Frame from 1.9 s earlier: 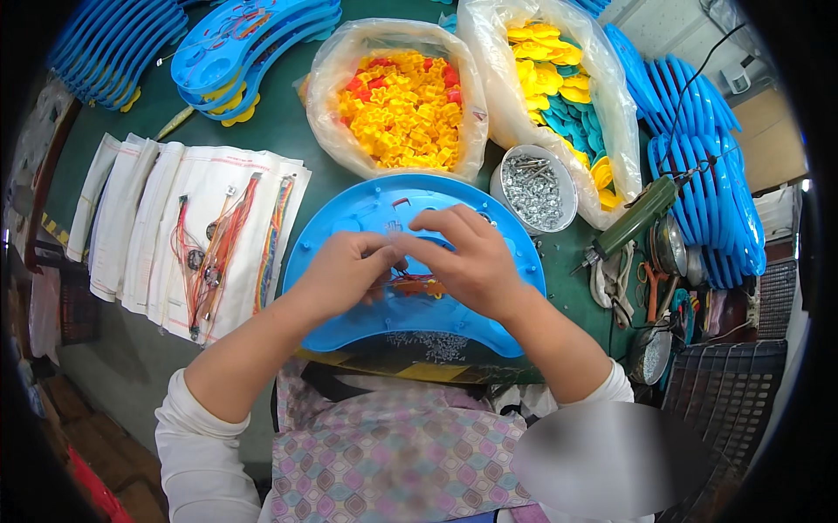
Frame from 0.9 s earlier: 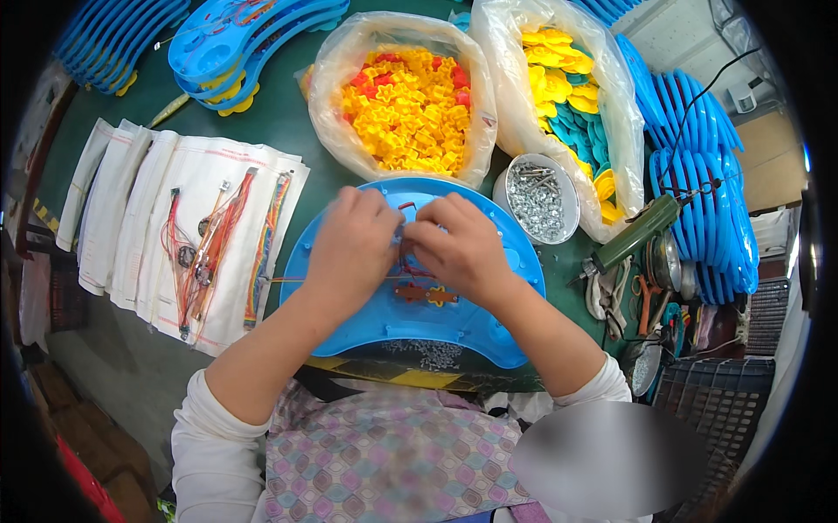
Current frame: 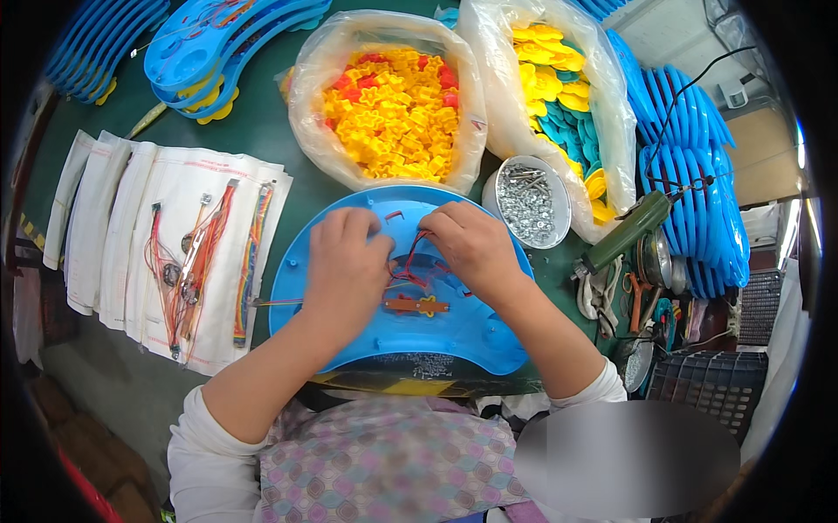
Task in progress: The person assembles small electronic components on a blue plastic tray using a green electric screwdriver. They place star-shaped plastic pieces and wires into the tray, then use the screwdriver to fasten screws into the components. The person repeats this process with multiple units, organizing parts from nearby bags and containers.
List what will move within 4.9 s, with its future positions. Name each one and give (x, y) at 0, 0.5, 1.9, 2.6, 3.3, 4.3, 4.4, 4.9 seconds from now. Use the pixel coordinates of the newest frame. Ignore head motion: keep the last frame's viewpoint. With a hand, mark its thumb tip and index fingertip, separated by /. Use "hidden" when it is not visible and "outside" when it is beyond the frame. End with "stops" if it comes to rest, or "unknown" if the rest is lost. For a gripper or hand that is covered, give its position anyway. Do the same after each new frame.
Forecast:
blue plastic tray with wiring: (402, 277) (402, 277) (402, 277) (401, 279) outside stops
red wire harness with circuit board: (410, 284) (410, 287) (410, 285) (403, 289) outside stops
left hand: (384, 267)/(384, 249) (397, 257)/(400, 236) (385, 294)/(392, 263) (288, 290)/(273, 249) (161, 56)/(158, 49) (518, 141)/(538, 125) (516, 138)/(534, 122) (503, 123)/(514, 112)
right hand: (430, 240)/(424, 230) (426, 237)/(424, 229) (443, 257)/(449, 250) (446, 278)/(453, 263) (499, 266)/(511, 239) (539, 127)/(537, 116) (540, 125)/(538, 115) (524, 122)/(522, 117)

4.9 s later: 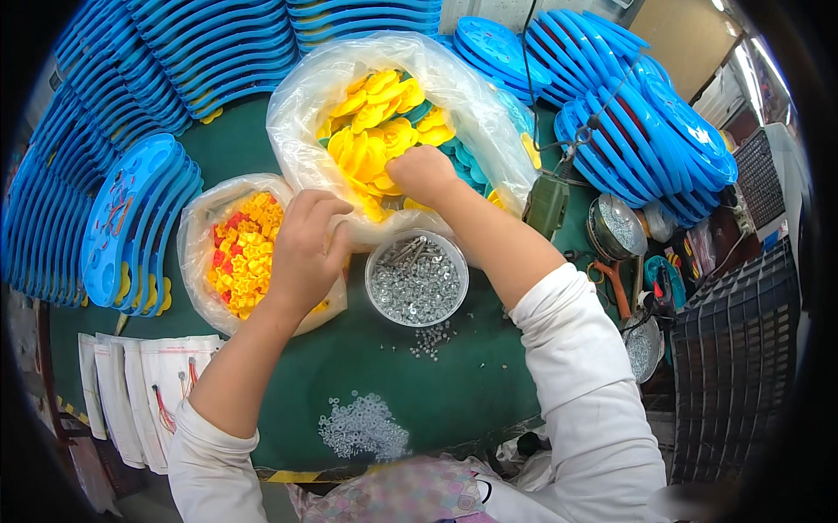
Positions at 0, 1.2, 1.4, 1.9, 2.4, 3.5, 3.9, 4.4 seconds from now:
blue plastic tray: (503, 51) (503, 51) (503, 51) (501, 47) (520, 64) (294, 399) (342, 394) (340, 396)
small stack of blue trays: (498, 73) (498, 73) (498, 73) (472, 69) (459, 69) (498, 98) stops
yellow plastic flower: (318, 305) (281, 446) (277, 430) hidden hidden hidden hidden hidden
left hand: (343, 228)/(345, 211) (271, 427)/(268, 402) (264, 414)/(260, 394) (269, 376)/(272, 357) (289, 400)/(291, 386) (167, 408)/(197, 370) (261, 437)/(242, 416) (270, 444)/(247, 418)
right hand: (406, 180)/(403, 175) (434, 64)/(443, 57) (466, 56)/(464, 51) (477, 82)/(478, 75) (476, 103)/(479, 88) (420, 352)/(416, 300) (442, 390)/(446, 361) (440, 388)/(445, 352)

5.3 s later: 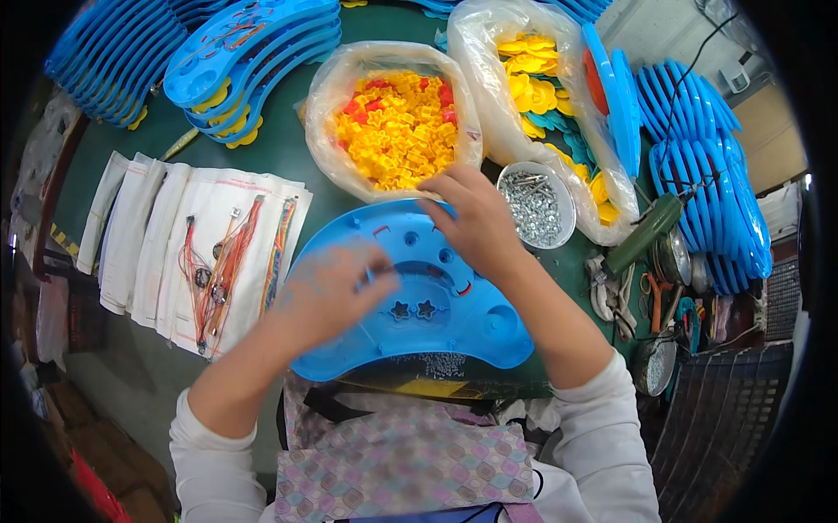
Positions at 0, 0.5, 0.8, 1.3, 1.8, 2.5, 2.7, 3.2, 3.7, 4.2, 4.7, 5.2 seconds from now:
red plastic star: hidden hidden (374, 114) hidden hidden (402, 301) stops
yellow plastic star: hidden hidden (421, 158) (427, 313) (426, 307) (425, 300) stops
left hand: (383, 280)/(374, 263) (351, 131)/(348, 122) (366, 126)/(363, 114) (394, 329)/(395, 317) (398, 328)/(398, 314) (387, 354)/(394, 323) (393, 356)/(393, 337) (416, 355)/(410, 347) (398, 327)/(401, 317) (396, 318)/(401, 308) (386, 300)/(387, 293) (391, 300)/(388, 295)
right hand: (419, 209)/(426, 189) (400, 179)/(405, 163) (412, 169)/(413, 150) (427, 325)/(412, 299) (424, 318)/(423, 307) (455, 361)/(455, 355) (454, 361)/(453, 356) (456, 358)/(463, 347) (431, 303)/(429, 297) (427, 297)/(429, 295) (461, 269)/(467, 248) (638, 242)/(632, 237)

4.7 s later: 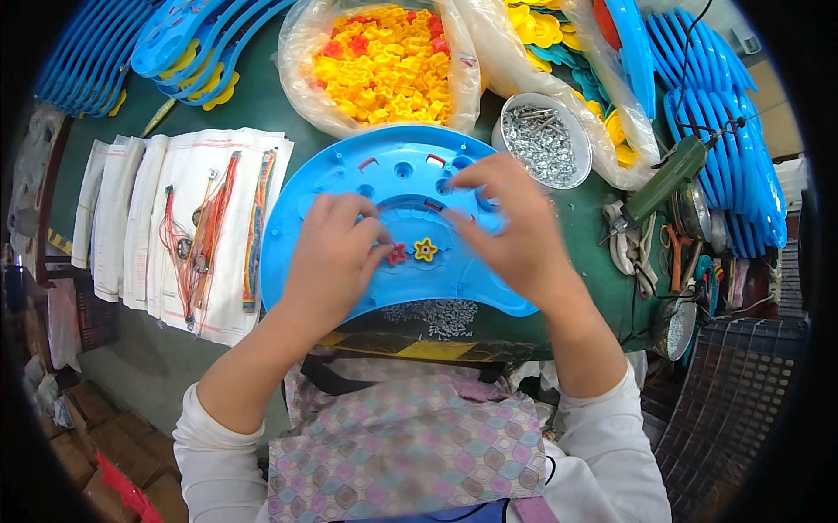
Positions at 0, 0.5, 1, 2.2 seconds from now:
green electric screwdriver: (665, 179) (666, 181) (644, 230) (622, 332)
left hand: (382, 251)/(382, 243) (388, 252)/(384, 245) (384, 250)/(385, 243) (404, 265)/(405, 246)
right hand: (466, 212)/(472, 187) (661, 192)/(653, 187) (687, 260)/(622, 143) (640, 405)/(549, 289)

